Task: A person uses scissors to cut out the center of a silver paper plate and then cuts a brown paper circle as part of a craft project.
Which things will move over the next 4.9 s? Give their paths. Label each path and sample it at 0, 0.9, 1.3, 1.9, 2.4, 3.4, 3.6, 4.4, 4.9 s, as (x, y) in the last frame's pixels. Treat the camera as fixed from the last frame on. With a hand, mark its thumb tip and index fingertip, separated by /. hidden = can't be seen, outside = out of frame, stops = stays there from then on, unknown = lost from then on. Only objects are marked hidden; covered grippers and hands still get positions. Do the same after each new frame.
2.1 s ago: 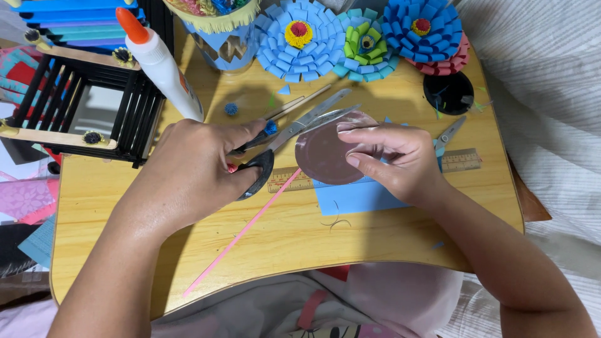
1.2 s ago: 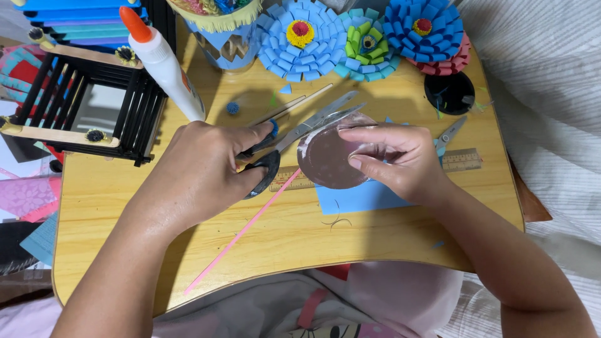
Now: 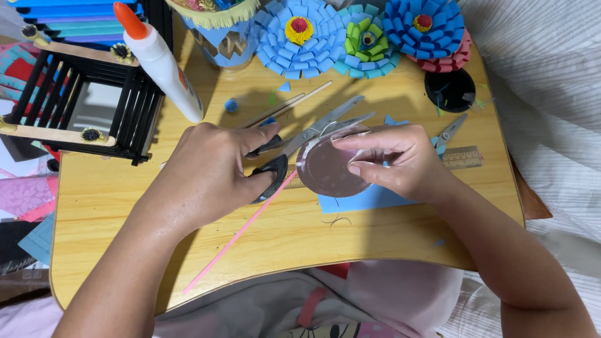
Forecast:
left hand: (259, 177)/(265, 132) (254, 181)/(264, 137) (253, 180)/(262, 137) (258, 185)/(261, 135) (261, 186)/(266, 138) (260, 179)/(264, 140) (254, 179)/(265, 137) (264, 188)/(269, 139) (264, 183)/(269, 140)
right hand: (356, 172)/(341, 147) (362, 176)/(340, 160) (362, 174)/(343, 156) (356, 171)/(344, 157) (354, 173)/(343, 160) (354, 172)/(344, 160) (358, 169)/(348, 155) (354, 174)/(342, 163) (354, 171)/(342, 162)

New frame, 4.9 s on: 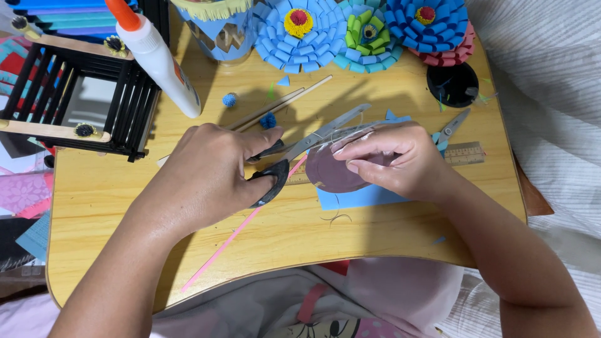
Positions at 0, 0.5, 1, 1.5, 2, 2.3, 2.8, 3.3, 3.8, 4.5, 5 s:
black-handled scissors: (297, 150) (293, 149) (293, 142) (294, 142) (297, 147) (298, 146) (295, 147) (297, 144) (295, 145) (294, 150) (277, 129)
round silver paper plate center: (345, 161) (345, 160) (344, 152) (345, 152) (344, 158) (345, 158) (345, 158) (345, 155) (346, 155) (348, 156) (370, 110)
left hand: (262, 181)/(267, 137) (263, 179)/(265, 138) (264, 177)/(266, 130) (261, 177)/(267, 131) (263, 177)/(269, 132) (264, 178)/(271, 135) (260, 180)/(267, 136) (270, 177)/(270, 130) (263, 178)/(268, 133) (260, 184)/(264, 131) (243, 170)/(247, 122)
right hand: (353, 168)/(342, 158) (355, 169)/(344, 159) (356, 158)/(349, 145) (357, 159)/(349, 145) (358, 162)/(349, 150) (358, 163)/(349, 151) (358, 165)/(348, 155) (358, 161)/(347, 148) (358, 161)/(348, 148) (359, 162)/(348, 154) (401, 109)/(377, 92)

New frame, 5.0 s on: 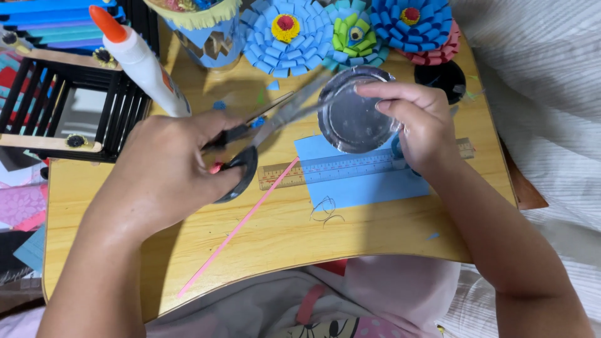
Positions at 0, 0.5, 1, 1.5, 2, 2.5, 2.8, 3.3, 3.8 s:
black-handled scissors: (265, 131) (310, 201) (305, 186) (307, 202) stops
round silver paper plate center: (358, 110) (349, 101) (347, 89) (331, 111) (308, 152) (300, 147) (303, 149) (306, 135) (303, 136)
light blue paper sheet: (362, 171) (362, 171) (362, 171) (362, 171) (362, 171) (362, 171) (362, 171) (369, 178) (365, 189)
left hand: (233, 173)/(235, 125) (276, 219)/(282, 186) (281, 210)/(279, 179) (237, 159)/(238, 157) (210, 127)/(217, 124) (238, 126)/(245, 118) (270, 157)/(270, 147) (272, 134)/(271, 130) (222, 122)/(224, 120)
right hand: (388, 108)/(364, 92) (373, 111)/(361, 83) (367, 109)/(365, 75) (350, 124)/(346, 93) (338, 166)/(317, 137) (334, 149)/(324, 97) (352, 153)/(341, 127) (359, 162)/(340, 132) (328, 172)/(314, 142)

